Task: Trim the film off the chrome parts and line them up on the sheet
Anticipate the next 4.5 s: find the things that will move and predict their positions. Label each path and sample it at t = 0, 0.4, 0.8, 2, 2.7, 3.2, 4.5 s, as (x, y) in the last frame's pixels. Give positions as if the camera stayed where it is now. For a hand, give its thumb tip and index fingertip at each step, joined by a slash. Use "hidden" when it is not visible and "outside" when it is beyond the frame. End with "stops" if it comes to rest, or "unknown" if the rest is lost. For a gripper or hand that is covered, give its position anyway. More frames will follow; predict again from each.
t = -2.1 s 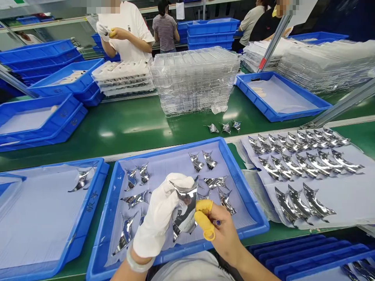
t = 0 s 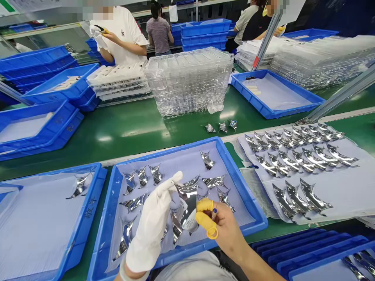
curved chrome part: (188, 201) (185, 207) (192, 202) (183, 221) (188, 219) (185, 220) (186, 223)
thin blue-ended trimming tool: (214, 213) (208, 229) (208, 215) hidden hidden hidden hidden
left hand: (176, 192)/(176, 179) (171, 203)/(174, 192) (177, 218)/(188, 203) (173, 210)/(180, 201) (177, 209)/(182, 199) (177, 209)/(182, 197) (178, 211)/(183, 196)
right hand: (191, 214)/(199, 223) (200, 215)/(188, 220) (198, 208)/(190, 217) (196, 217)/(177, 222) (196, 215)/(182, 211) (202, 222)/(179, 214) (197, 220)/(176, 218)

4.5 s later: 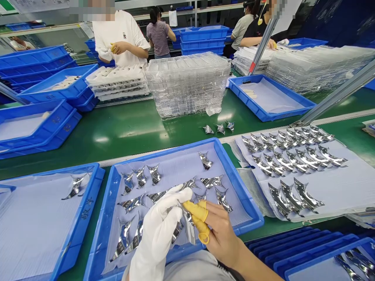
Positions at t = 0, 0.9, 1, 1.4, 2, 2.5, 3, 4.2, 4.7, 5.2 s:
curved chrome part: (186, 217) (182, 215) (183, 213) (184, 206) (181, 195) (184, 198) (183, 213) (184, 209) (188, 213) (190, 206)
thin blue-ended trimming tool: hidden hidden hidden hidden (206, 219) (205, 219) (212, 217) (211, 207) (211, 206) (214, 212)
left hand: (178, 208)/(182, 193) (174, 202)/(177, 189) (173, 200)/(175, 188) (175, 197)/(173, 186) (185, 194)/(171, 179) (170, 197)/(176, 191) (174, 188)/(171, 184) (178, 181)/(174, 175) unknown
right hand: (196, 215)/(176, 214) (195, 221)/(184, 210) (189, 230)/(184, 213) (199, 219)/(187, 226) (193, 212)/(190, 223) (202, 211)/(190, 215) (196, 215)/(197, 226) (188, 211)/(196, 212) (191, 197)/(199, 212) (194, 208)/(200, 217)

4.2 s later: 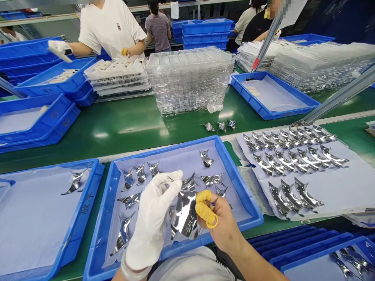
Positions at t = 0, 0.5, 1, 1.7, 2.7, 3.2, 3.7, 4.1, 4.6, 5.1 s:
curved chrome part: (186, 209) (191, 213) (194, 206) (192, 207) (165, 169) (165, 166) stops
curved chrome part: (206, 158) (206, 158) (206, 158) (206, 158) (206, 158) (203, 156) (187, 181) (182, 193) (183, 196) (185, 199)
thin blue-ended trimming tool: (212, 206) (213, 206) (215, 211) (214, 224) hidden hidden hidden (202, 213) (211, 215) (207, 227)
right hand: (189, 210)/(197, 211) (193, 195)/(200, 211) (195, 207)/(201, 216) (197, 216)/(201, 233) (199, 193)/(196, 203) (198, 155)/(201, 152) (193, 177)/(186, 177) (191, 208)/(184, 199) (187, 208)/(192, 222) (199, 211)/(186, 212)

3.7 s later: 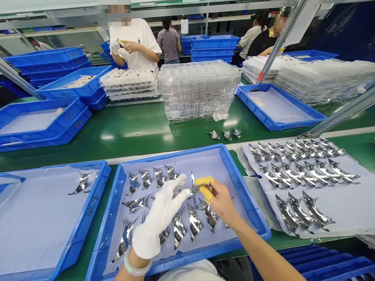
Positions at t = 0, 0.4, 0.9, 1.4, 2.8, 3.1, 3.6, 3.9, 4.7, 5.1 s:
curved chrome part: (194, 189) (192, 200) (194, 203) (197, 207) (194, 222) (197, 216) (198, 222) (198, 221) (199, 209) (196, 204)
thin blue-ended trimming tool: hidden (211, 223) (219, 225) (216, 237) (218, 220) (227, 221) (225, 221) (224, 219) (220, 230) (216, 222)
right hand: (200, 185)/(193, 185) (199, 216)/(192, 207) (196, 217)/(200, 231) (207, 220)/(194, 220) (203, 212)/(203, 223) (206, 216)/(209, 224) (199, 211)/(206, 226) (200, 210)/(206, 224) (202, 216)/(196, 226) (199, 211)/(198, 226)

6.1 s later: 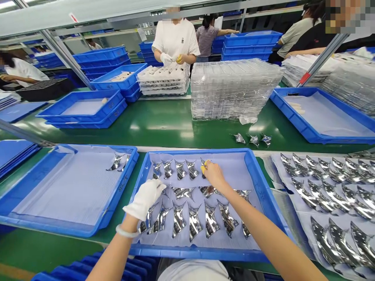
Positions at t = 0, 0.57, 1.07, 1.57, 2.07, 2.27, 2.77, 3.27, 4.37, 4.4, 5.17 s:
curved chrome part: (161, 190) (172, 198) (211, 200) (210, 200) (218, 208) (225, 205) (217, 204) (215, 210) (209, 214) stops
thin blue-ended trimming tool: hidden hidden (242, 212) (244, 239) (239, 235) (239, 226) (238, 225) (233, 219) hidden hidden hidden
left hand: (166, 185)/(163, 183) (169, 189)/(165, 198) (192, 180)/(201, 185) (202, 197)/(197, 183) (202, 207)/(212, 196) (212, 215)/(222, 203) (204, 208)/(215, 201) (200, 202)/(208, 198) (195, 204)/(206, 200) stops
right hand: (201, 169)/(204, 166) (209, 197)/(204, 200) (221, 208)/(217, 215) (222, 219)/(215, 225) (223, 215)/(214, 212) (223, 210)/(218, 220) (218, 214)/(223, 229) (219, 212)/(216, 210) (226, 223)/(207, 216) (226, 223)/(207, 216) (231, 224)/(212, 211)

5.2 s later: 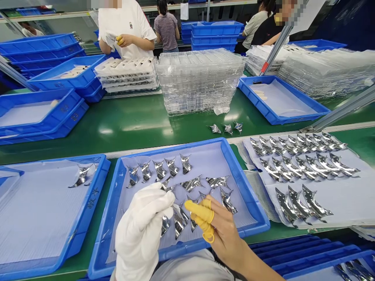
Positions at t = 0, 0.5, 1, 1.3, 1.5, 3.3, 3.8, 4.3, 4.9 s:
curved chrome part: (177, 213) (185, 204) (187, 201) (186, 209) (186, 213) (190, 217) (188, 210) (189, 205) (185, 202)
thin blue-ended trimming tool: hidden hidden (211, 225) (213, 222) (214, 218) (215, 210) (214, 219) (213, 218) (207, 207)
left hand: (164, 206)/(170, 199) (178, 195)/(173, 185) (171, 196)/(172, 188) (174, 188)/(172, 183) (175, 186)/(173, 181) unknown
right hand: (202, 216)/(181, 209) (190, 220)/(184, 225) (197, 213)/(195, 228) (193, 216)/(199, 229) (195, 215)/(202, 225) (195, 197)/(198, 213) (196, 216)/(199, 224) (196, 213)/(201, 229) (192, 203)/(195, 209)

